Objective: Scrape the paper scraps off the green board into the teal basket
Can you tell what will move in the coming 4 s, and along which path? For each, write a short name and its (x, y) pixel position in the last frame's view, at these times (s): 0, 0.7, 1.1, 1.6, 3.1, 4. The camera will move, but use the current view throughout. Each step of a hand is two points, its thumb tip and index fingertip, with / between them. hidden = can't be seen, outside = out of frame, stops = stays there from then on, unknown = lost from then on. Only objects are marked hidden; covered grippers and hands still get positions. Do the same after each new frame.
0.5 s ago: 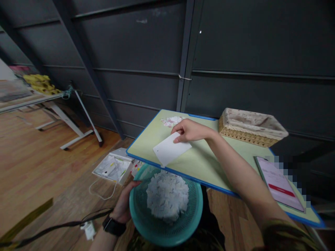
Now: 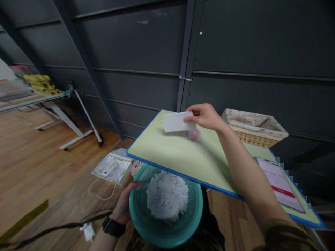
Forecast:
white plastic scraper: (179, 122) (182, 123) (178, 123) (185, 122) (178, 122) (188, 131)
right hand: (185, 120)/(184, 117) (188, 119)/(187, 117) (184, 121)/(182, 120) (190, 119)/(189, 118) (185, 121)/(184, 121) (190, 125)/(187, 123)

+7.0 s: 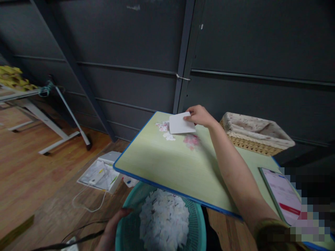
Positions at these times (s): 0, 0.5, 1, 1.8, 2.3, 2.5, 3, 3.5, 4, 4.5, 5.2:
white plastic scraper: (182, 123) (178, 128) (178, 131) (180, 134) (186, 140) (190, 141) (187, 151) (191, 152) (198, 152) (194, 155) (198, 168)
teal plastic basket: (162, 222) (162, 222) (161, 222) (162, 223) (163, 228) (165, 231) (168, 236) (168, 236) (169, 238) stops
left hand: (134, 211)/(134, 213) (134, 211)/(132, 214) (134, 211)/(133, 215) (134, 209)/(133, 214) (137, 208)/(138, 213) (138, 209)/(141, 211) (138, 208)/(144, 207) (138, 208)/(141, 211) (139, 208)/(143, 212) (140, 209)/(142, 212) (139, 209)/(144, 206)
right hand: (186, 120)/(184, 118) (182, 124)/(181, 123) (181, 126)/(180, 124) (182, 128)/(182, 127) (191, 135)/(192, 134) (197, 138)/(197, 136) (195, 148)/(195, 144) (197, 149)/(198, 145) (202, 149)/(202, 145) (201, 153)/(202, 148) (206, 168)/(212, 157)

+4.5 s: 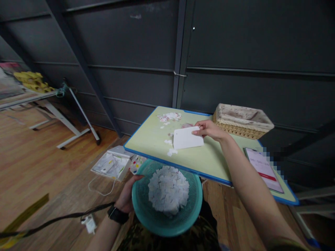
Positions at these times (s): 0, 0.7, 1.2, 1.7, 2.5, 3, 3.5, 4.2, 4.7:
white plastic scraper: (188, 137) (190, 146) (193, 134) (185, 138) (187, 135) (183, 135) (180, 142) (189, 139) (175, 148)
right hand: (193, 134)/(195, 133) (196, 145)/(201, 138) (199, 132)/(203, 129) (192, 138)/(195, 134) (193, 134)/(198, 131) (189, 134)/(195, 131) (186, 139)/(189, 136) (197, 139)/(202, 134) (183, 147)/(189, 141)

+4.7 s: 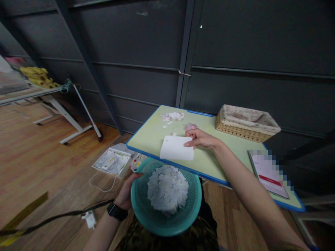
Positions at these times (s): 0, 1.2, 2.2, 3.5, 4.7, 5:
white plastic scraper: (177, 148) (181, 147) (190, 131) (197, 131) (193, 129) (194, 128)
right hand: (186, 147)/(192, 142) (187, 147)/(193, 141) (195, 128)/(196, 127) (201, 127)/(201, 126) (198, 125)/(198, 123) (199, 125)/(198, 123)

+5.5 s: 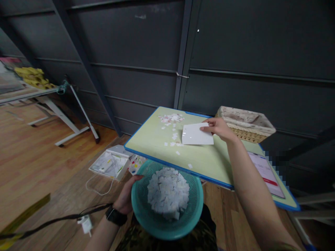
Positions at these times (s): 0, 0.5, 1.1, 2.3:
white plastic scraper: (197, 135) (193, 132) (194, 133) (191, 166)
right hand: (200, 129)/(200, 128) (197, 127)/(197, 127) (199, 129)/(200, 129) (204, 179)/(198, 176)

